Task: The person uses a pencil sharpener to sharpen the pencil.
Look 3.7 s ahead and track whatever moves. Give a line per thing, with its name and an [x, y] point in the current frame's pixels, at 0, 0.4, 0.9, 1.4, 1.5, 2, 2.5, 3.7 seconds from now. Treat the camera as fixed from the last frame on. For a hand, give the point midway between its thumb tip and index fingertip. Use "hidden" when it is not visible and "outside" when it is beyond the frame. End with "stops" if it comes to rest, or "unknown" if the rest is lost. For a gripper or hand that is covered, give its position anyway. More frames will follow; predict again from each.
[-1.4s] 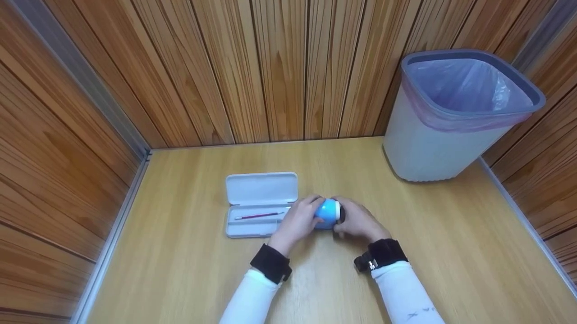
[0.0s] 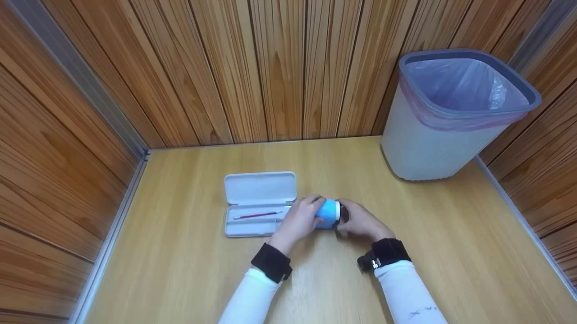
clear plastic shavings drawer: [342, 218] [343, 218] [348, 217] [363, 198] [366, 191] [390, 143] [437, 90] hidden
right hand: [340, 217] [339, 216] [358, 218] [375, 199] [377, 192] [401, 146] [445, 91] unknown

